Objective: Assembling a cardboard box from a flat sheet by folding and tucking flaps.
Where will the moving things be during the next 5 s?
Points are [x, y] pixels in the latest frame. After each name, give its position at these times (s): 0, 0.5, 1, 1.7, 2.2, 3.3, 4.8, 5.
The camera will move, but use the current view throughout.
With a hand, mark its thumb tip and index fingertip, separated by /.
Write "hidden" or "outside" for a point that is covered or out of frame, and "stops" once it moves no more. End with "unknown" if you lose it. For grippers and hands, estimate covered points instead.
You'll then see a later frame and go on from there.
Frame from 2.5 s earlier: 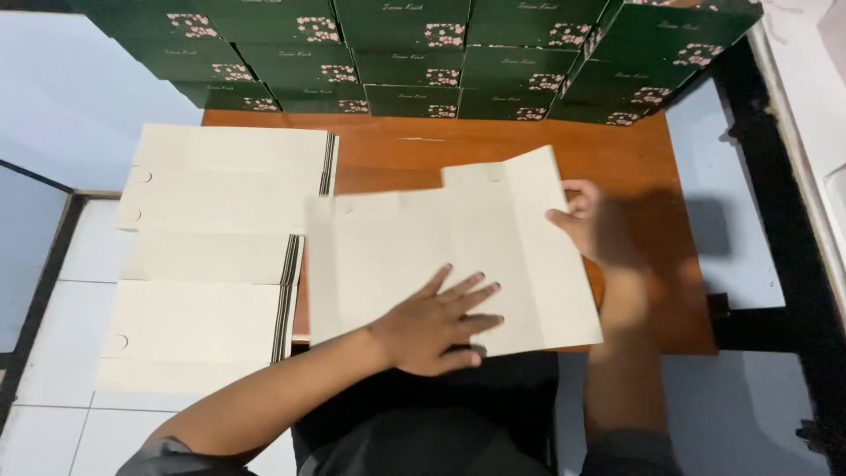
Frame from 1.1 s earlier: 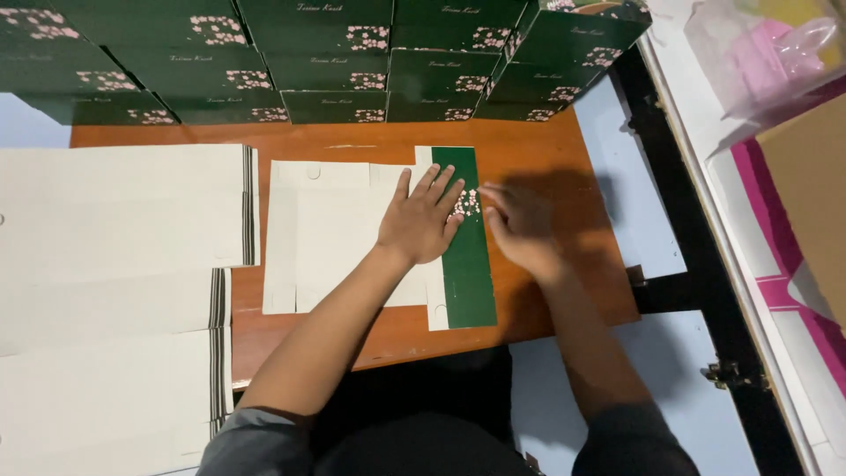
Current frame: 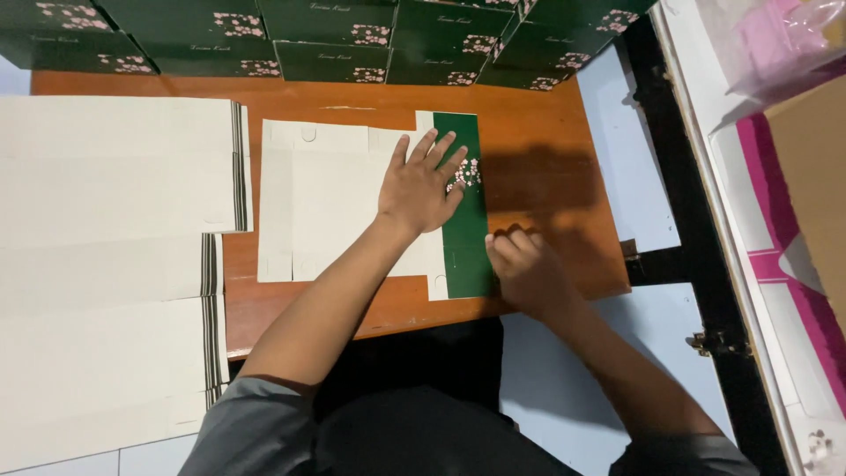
flat green and white cardboard box sheet: [373, 205] [373, 208] [371, 203] [379, 208] [474, 205] [416, 210] [405, 207] [409, 207]
left hand: [463, 185]/[464, 154] [463, 189]/[464, 155] [462, 186]/[464, 153] [406, 133]/[418, 116] [448, 226]/[447, 174] [446, 192]/[449, 162] [411, 150]/[421, 129] [382, 142]/[365, 129]
right hand: [502, 256]/[491, 250] [495, 180]/[484, 170] [494, 237]/[477, 222] [475, 215]/[503, 169] [606, 203]/[606, 170] [451, 209]/[463, 175] [473, 260]/[489, 269] [460, 223]/[477, 222]

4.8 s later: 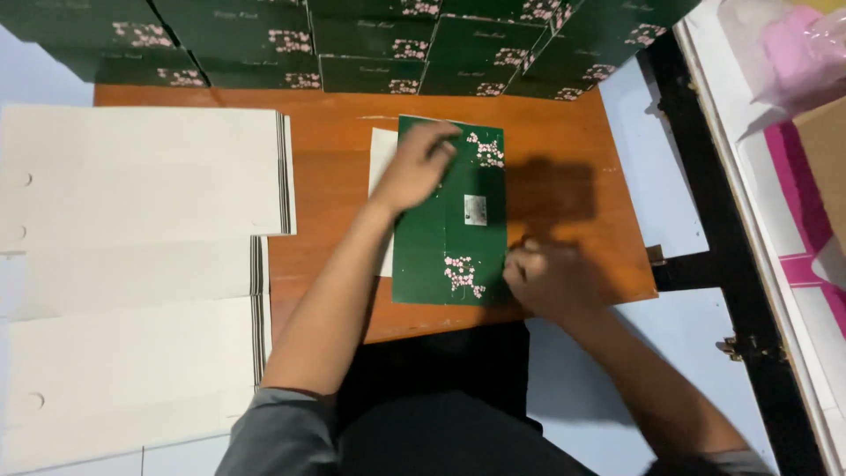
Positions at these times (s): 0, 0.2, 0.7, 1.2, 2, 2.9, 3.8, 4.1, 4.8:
flat green and white cardboard box sheet: [443, 212] [446, 211] [472, 205] [492, 214] [521, 214] [529, 222] [533, 222] [542, 222] [504, 218]
left hand: [451, 157]/[460, 137] [422, 149]/[404, 137] [477, 153]/[481, 117] [395, 144]/[367, 122] [443, 161]/[446, 125] [448, 163]/[443, 150] [462, 254]/[452, 210] [455, 245]/[458, 216] [387, 182]/[386, 171]
right hand: [508, 263]/[523, 273] [496, 228]/[512, 227] [605, 194]/[586, 177] [621, 208]/[624, 199] [502, 217]/[501, 194] [483, 224]/[489, 186] [511, 211]/[534, 179] [511, 195]/[529, 162] [400, 245]/[401, 200]

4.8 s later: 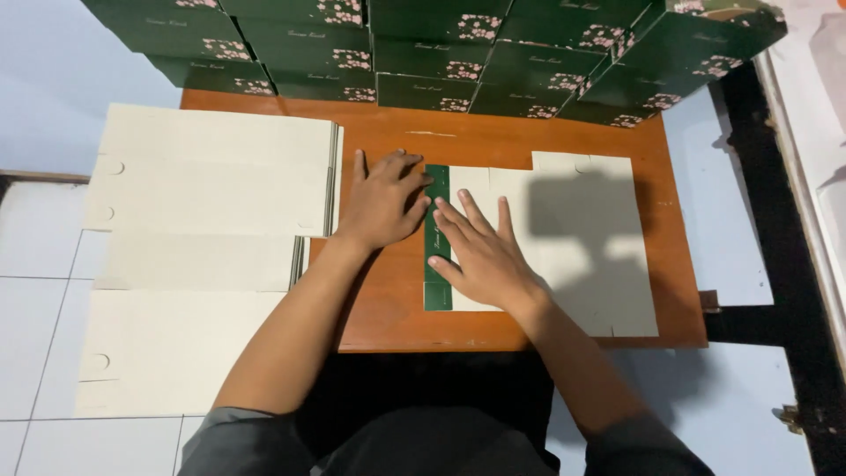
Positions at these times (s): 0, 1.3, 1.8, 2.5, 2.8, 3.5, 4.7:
flat green and white cardboard box sheet: [539, 243] [534, 251] [537, 244] [546, 239] [569, 240] stops
left hand: [425, 197]/[425, 186] [427, 179]/[406, 159] [426, 182]/[405, 165] [429, 186]/[413, 170] [481, 216]/[453, 170] [445, 216]/[449, 169] [441, 190]/[439, 191]
right hand: [431, 260]/[437, 215] [443, 317]/[427, 293] [439, 253]/[434, 246] [475, 256]/[470, 242] [503, 245]/[503, 207] [468, 190]/[461, 172] [457, 202]/[456, 190]

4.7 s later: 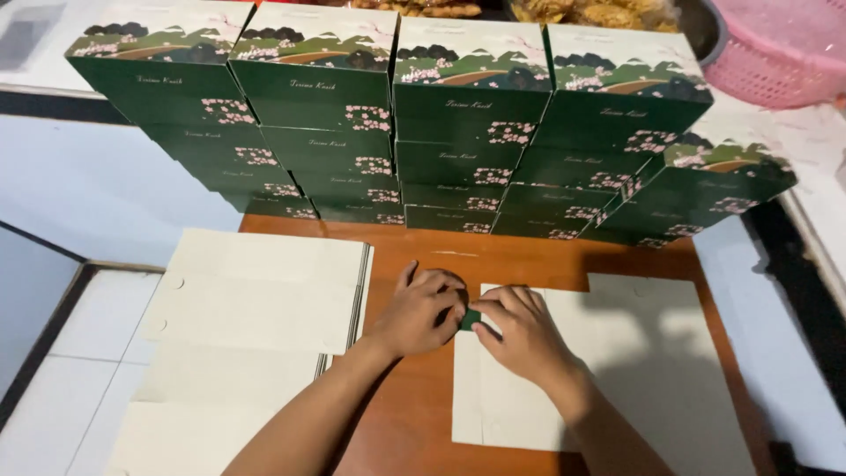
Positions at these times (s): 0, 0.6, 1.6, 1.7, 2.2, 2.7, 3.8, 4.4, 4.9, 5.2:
flat green and white cardboard box sheet: [592, 368] [598, 368] [591, 366] [589, 366] [587, 364] [560, 362] [560, 355] stops
left hand: [459, 311]/[458, 310] [460, 314]/[455, 307] [460, 315]/[460, 304] [460, 315]/[459, 307] [464, 320]/[461, 304] [431, 284]/[419, 265] [461, 296]/[430, 270] [462, 292]/[433, 267] [471, 322]/[448, 267] [463, 322]/[451, 269]
right hand: [476, 321]/[475, 309] [478, 320]/[475, 310] [483, 320]/[480, 307] [484, 321]/[482, 312] [531, 302]/[520, 298] [513, 298]/[510, 277] [482, 331]/[479, 313] [482, 337]/[476, 308] [486, 335]/[482, 310] [487, 331]/[482, 307]

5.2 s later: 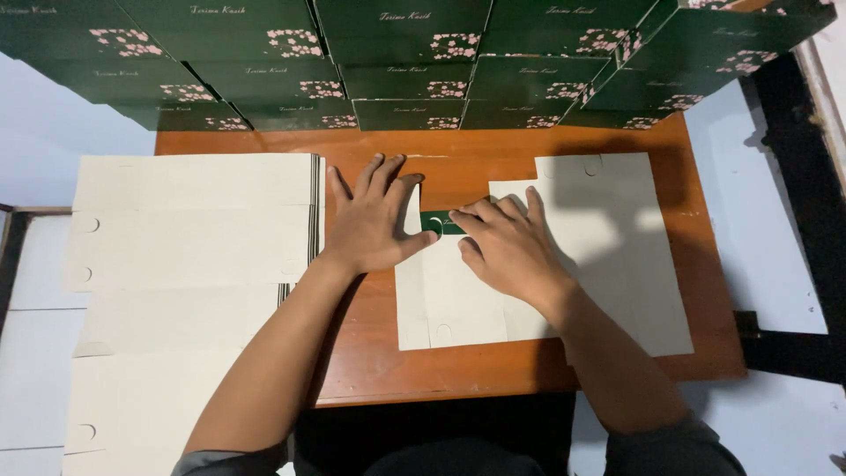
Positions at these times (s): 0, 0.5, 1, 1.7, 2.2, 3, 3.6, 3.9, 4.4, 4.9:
flat green and white cardboard box sheet: [542, 259] [543, 259] [543, 257] [534, 259] [492, 250] [492, 250] [491, 252] [483, 264] stops
left hand: [437, 237]/[419, 179] [433, 231]/[421, 177] [442, 239]/[440, 183] [461, 268]/[466, 218] [450, 244]/[456, 203] [463, 244]/[461, 199] [465, 250]/[463, 201] [457, 266]/[455, 211] [451, 275]/[446, 213] [475, 228]/[451, 195]
right hand: [464, 243]/[457, 218] [469, 238]/[465, 226] [532, 193]/[527, 170] [531, 198]/[536, 197] [487, 224]/[489, 217] [478, 226]/[478, 198] [479, 228]/[473, 203] [518, 201]/[503, 188] [539, 180]/[526, 150] [534, 286]/[527, 258]

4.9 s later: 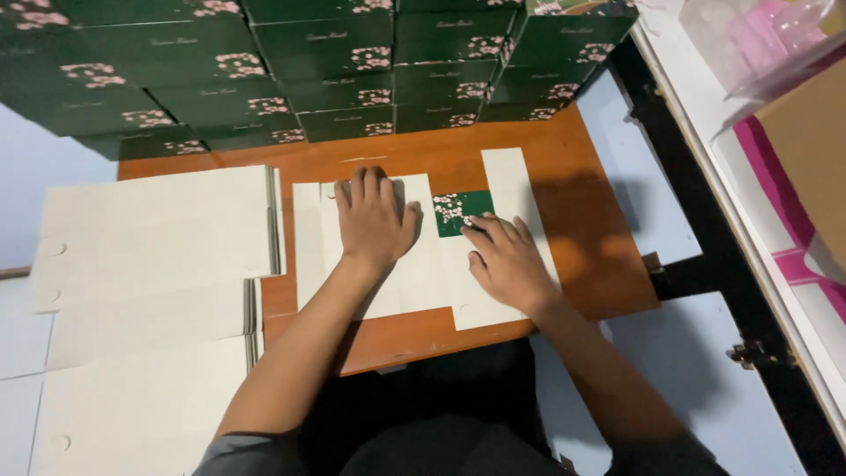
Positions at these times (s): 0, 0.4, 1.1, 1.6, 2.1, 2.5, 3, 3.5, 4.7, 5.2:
flat green and white cardboard box sheet: [426, 247] [419, 248] [420, 248] [424, 249] [427, 249] [425, 248] [421, 249] [421, 251] [514, 268] [478, 258]
left hand: [413, 211]/[391, 187] [444, 192]/[414, 159] [437, 185]/[414, 162] [435, 196]/[412, 159] [431, 186]/[402, 158] [431, 185]/[404, 159] [432, 183]/[406, 161] [432, 188]/[413, 162] [494, 288]/[489, 283] [369, 215]/[364, 180]
right hand: [472, 255]/[463, 232] [464, 238]/[464, 224] [435, 228]/[449, 195] [520, 125]/[502, 128] [514, 157]/[507, 154] [503, 166]/[491, 154] [505, 211]/[516, 221] [481, 228]/[498, 196] [437, 267]/[462, 222] [400, 305]/[415, 230]

